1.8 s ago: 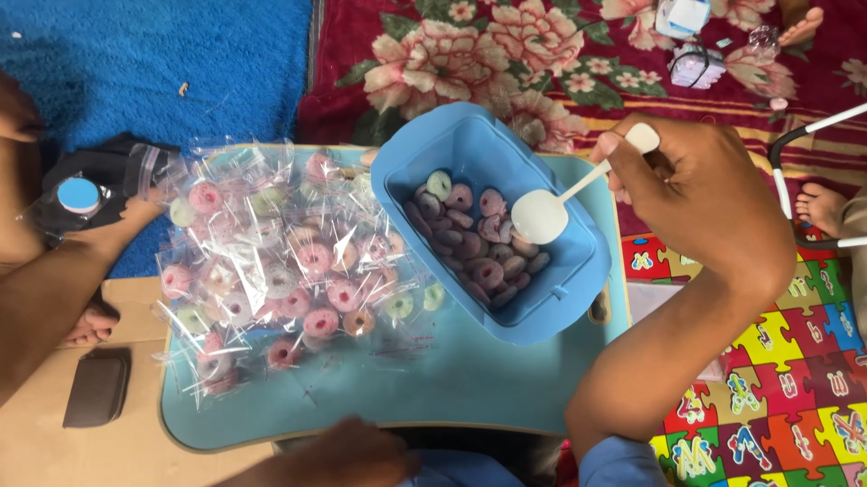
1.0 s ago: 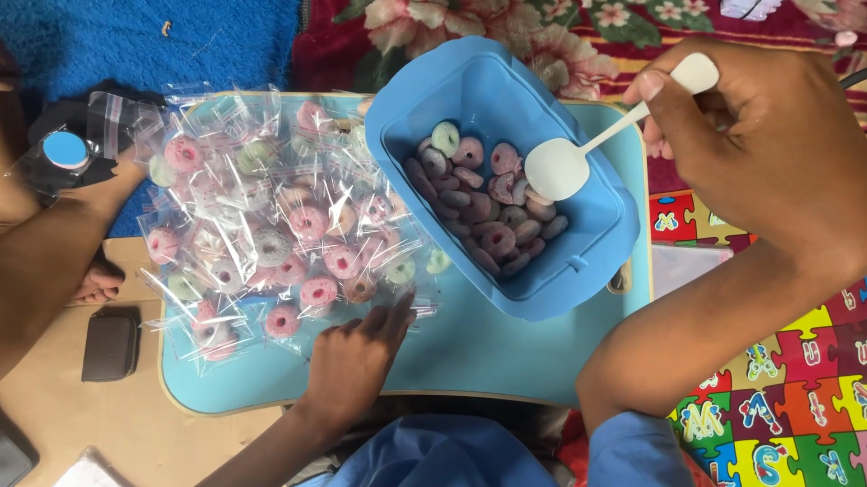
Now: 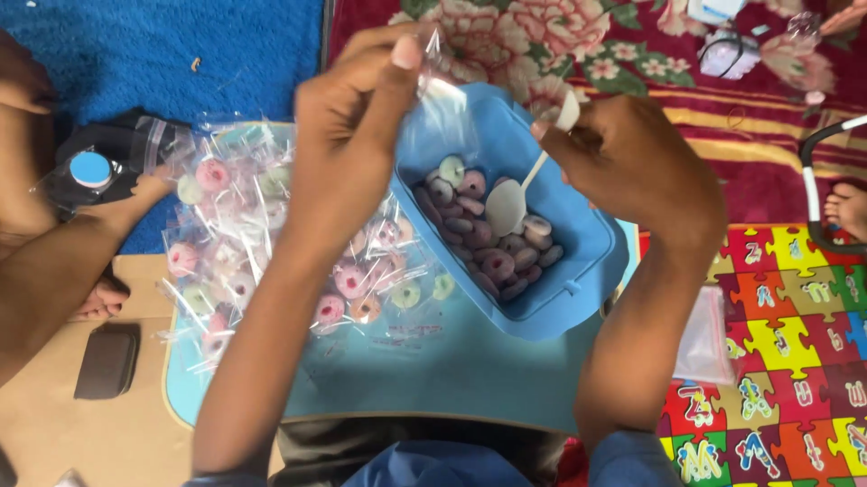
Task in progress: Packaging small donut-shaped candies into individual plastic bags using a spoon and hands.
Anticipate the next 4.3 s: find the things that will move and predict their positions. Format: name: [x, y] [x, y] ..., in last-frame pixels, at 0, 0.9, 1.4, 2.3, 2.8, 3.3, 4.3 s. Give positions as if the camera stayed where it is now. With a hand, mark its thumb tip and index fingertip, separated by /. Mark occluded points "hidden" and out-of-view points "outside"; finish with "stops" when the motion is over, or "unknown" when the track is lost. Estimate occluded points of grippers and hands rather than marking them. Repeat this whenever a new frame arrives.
white plastic spoon: [534, 172] [461, 85] [461, 85] [481, 101] [532, 70] [579, 80] [514, 118]
small clear plastic bag: [440, 108] [492, 68] [458, 59] [419, 36] [452, 92] [466, 103] [460, 80]
left hand: [411, 58]/[447, 90] [480, 110]/[511, 1] [429, 68]/[438, 68] [406, 27]/[436, 23] [462, 81]/[475, 96] [472, 92]/[488, 103] [454, 73]/[466, 99]
right hand: [539, 126]/[591, 187] [527, 89]/[519, 128] [506, 86]/[514, 145] [476, 153]/[479, 153] [536, 109]/[532, 66] [585, 56]/[574, 68] [538, 98]/[546, 175]

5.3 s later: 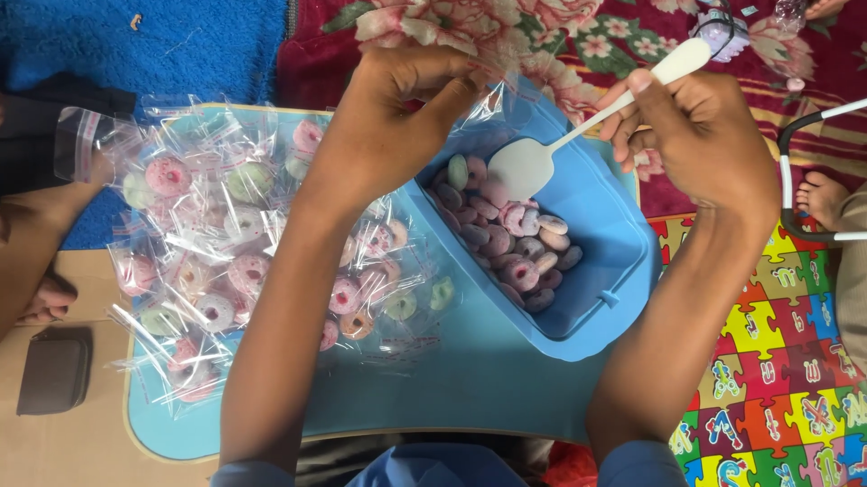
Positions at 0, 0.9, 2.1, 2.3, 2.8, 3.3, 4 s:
white plastic spoon: [591, 123] [574, 118] [709, 111] [699, 108] [695, 95] [690, 98] [673, 101]
small clear plastic bag: [490, 97] [479, 108] [524, 159] [523, 164] [518, 165] [518, 166] [524, 170]
pink ring candy: [474, 172] [468, 172] [558, 149] [554, 151] [547, 143] [544, 156] [551, 154]
left hand: [480, 76]/[427, 128] [489, 83]/[440, 134] [519, 130]/[531, 178] [522, 133]/[521, 179] [520, 137]/[526, 101] [511, 147]/[545, 108] [537, 162]/[540, 104]
right hand: [628, 74]/[607, 133] [626, 64]/[587, 104] outside/[793, 77] outside/[791, 75] [866, 52]/[786, 67] [851, 37]/[762, 70] [759, 39]/[709, 78]

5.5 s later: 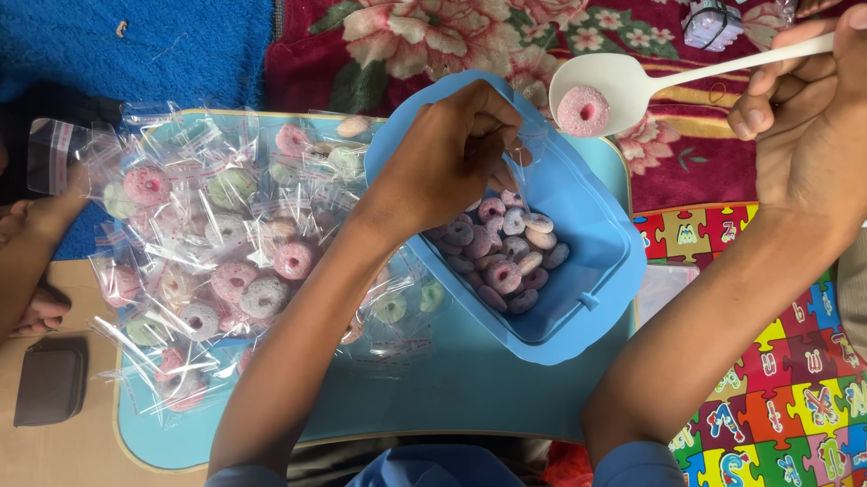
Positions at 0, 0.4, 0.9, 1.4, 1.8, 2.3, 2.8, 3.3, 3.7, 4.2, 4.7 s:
white plastic spoon: [704, 72] [697, 74] [676, 78] [683, 77] [680, 83] [689, 79] [690, 90] [718, 75] [696, 82] [722, 60] [717, 51]
small clear plastic bag: [526, 143] [535, 161] [535, 167] [542, 171] [542, 161] [547, 151] [545, 157] [542, 153] [543, 147] [536, 136] [533, 138]
pink ring candy: [583, 111] [569, 118] [554, 133] [560, 131] [565, 128] [569, 121] [565, 137] [559, 131] [548, 133] [536, 126] [523, 131]
left hand: [502, 137]/[514, 136] [512, 147]/[519, 153] [518, 149]/[527, 154] [535, 154]/[540, 157] [529, 151]/[542, 147] [529, 136]/[540, 137] [539, 145]/[544, 150] [540, 129]/[550, 136] [536, 122]/[549, 120] [527, 108]/[544, 106] [526, 106]/[536, 113]
right hand: [856, 13]/[777, 47] [839, 10]/[760, 48] [785, 10]/[721, 56] [800, 10]/[733, 54] [790, 13]/[726, 61] [809, 11]/[741, 53] [822, 19]/[743, 63] [810, 130]/[811, 87] [858, 78]/[794, 61] [843, 138]/[821, 95] outside/[829, 38]

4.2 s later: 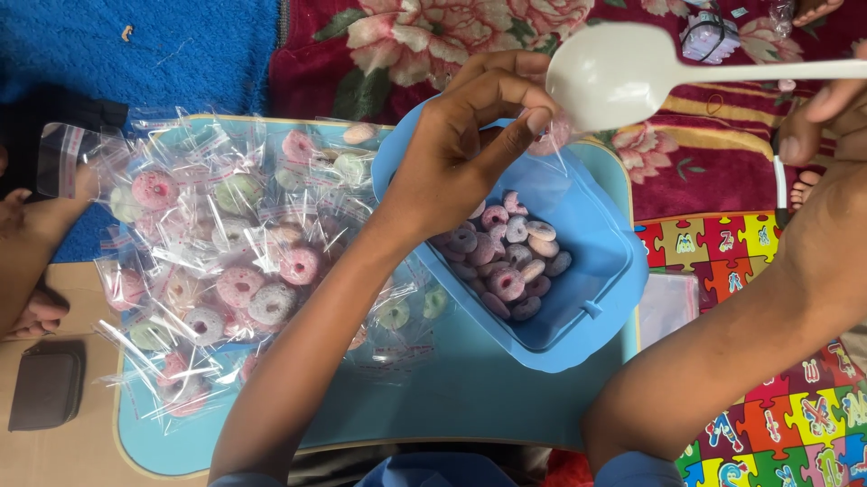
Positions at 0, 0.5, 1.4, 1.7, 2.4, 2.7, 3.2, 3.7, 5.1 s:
white plastic spoon: [725, 73] [721, 64] [751, 167] [730, 141] [698, 141] [691, 145] [672, 143] [674, 142] [662, 149]
small clear plastic bag: [547, 143] [544, 145] [516, 122] [540, 122] [607, 59] [602, 58] [605, 70] [601, 61] [576, 83]
pink ring candy: [547, 134] [534, 138] [502, 118] [516, 151] [573, 108] [569, 105] [572, 109] [574, 106] [554, 125]
left hand: [539, 117]/[555, 115] [538, 115]/[547, 122] [513, 87]/[500, 37] [529, 94]/[517, 43] [569, 130]/[575, 102] [567, 125]/[564, 120] [571, 131]/[569, 123] [570, 125]/[561, 129] [541, 129]/[536, 125]
right hand: [842, 150]/[821, 108] outside/[829, 53] outside/[857, 117] [697, 60]/[703, 65] [606, 84]/[607, 88] [610, 104]/[597, 80] [608, 114]/[598, 92] [605, 117]/[602, 84] [578, 134]/[582, 117]

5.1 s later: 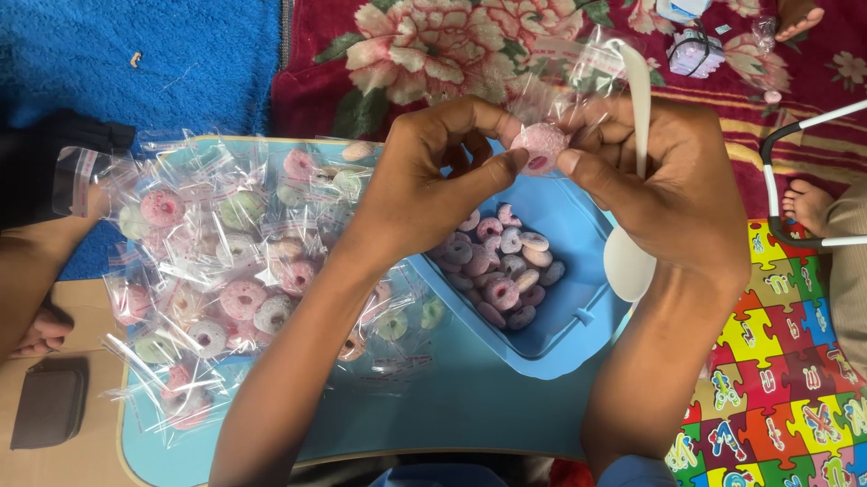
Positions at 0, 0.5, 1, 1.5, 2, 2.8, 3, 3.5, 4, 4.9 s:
blue plastic tub of candies: [505, 246] [505, 246] [505, 246] [505, 246] [505, 246] [506, 248] [506, 250] [517, 280] [520, 314] [531, 308]
white plastic spoon: [639, 169] [659, 173] [678, 167] [716, 178] [734, 176] [515, 181] [513, 247] [650, 360] [595, 320] [614, 381]
small clear plastic bag: [558, 108] [577, 106] [460, 93] [240, 269] stops
pink ring candy: [539, 147] [556, 143] [448, 130] [240, 286] [244, 278] stops
left hand: [524, 154]/[520, 149] [539, 163]/[543, 151] [455, 142]/[454, 140] [231, 284]/[209, 327] [194, 267]/[194, 295] [443, 207]/[438, 154] [437, 209]/[430, 156] [419, 232]/[442, 173] [442, 243]/[472, 185] [511, 215]/[499, 158]
right hand: [560, 156]/[564, 140] [579, 148]/[577, 130] [611, 133]/[587, 122] [668, 104]/[633, 108] [712, 95]/[653, 105] [509, 190]/[481, 182] [509, 263]/[479, 253] [696, 366]/[654, 362] [625, 334]/[600, 324] [645, 413]/[633, 397]

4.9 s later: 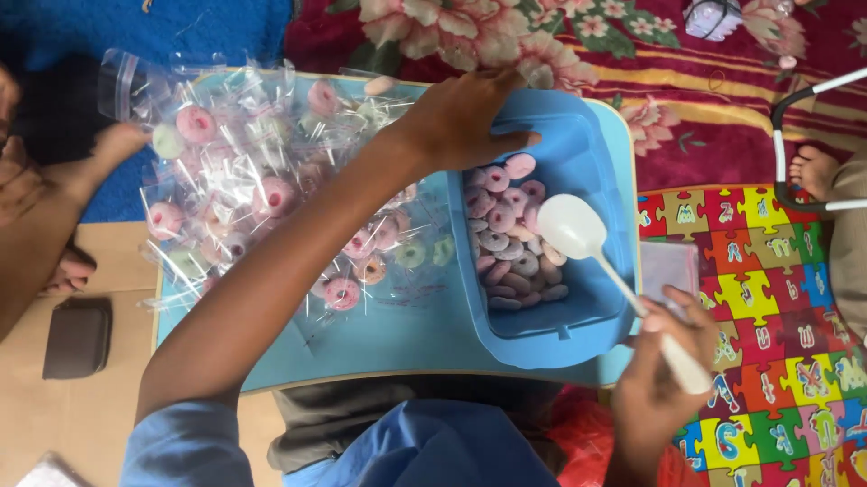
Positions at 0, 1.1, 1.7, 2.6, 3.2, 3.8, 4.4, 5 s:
blue plastic tub of candies: [545, 230] [544, 199] [542, 184] [548, 194] [549, 204] [526, 223] [495, 173] [538, 147]
white plastic spoon: [623, 288] [710, 201] [716, 278] [684, 276] [686, 287] [685, 284] [590, 342] [543, 339]
left hand: [530, 134]/[520, 77] [417, 156]/[431, 174] [400, 145]/[414, 169] [423, 138]/[405, 186] [414, 185]/[428, 189] [391, 192]/[395, 219] [456, 28]/[471, 58] outside/[503, 9]
right hand: [651, 313]/[640, 302] [866, 201]/[772, 165] [722, 177]/[722, 213] [695, 202]/[679, 181] [693, 215]/[672, 213] [668, 234]/[653, 221] [558, 280]/[609, 307] [547, 280]/[558, 287]

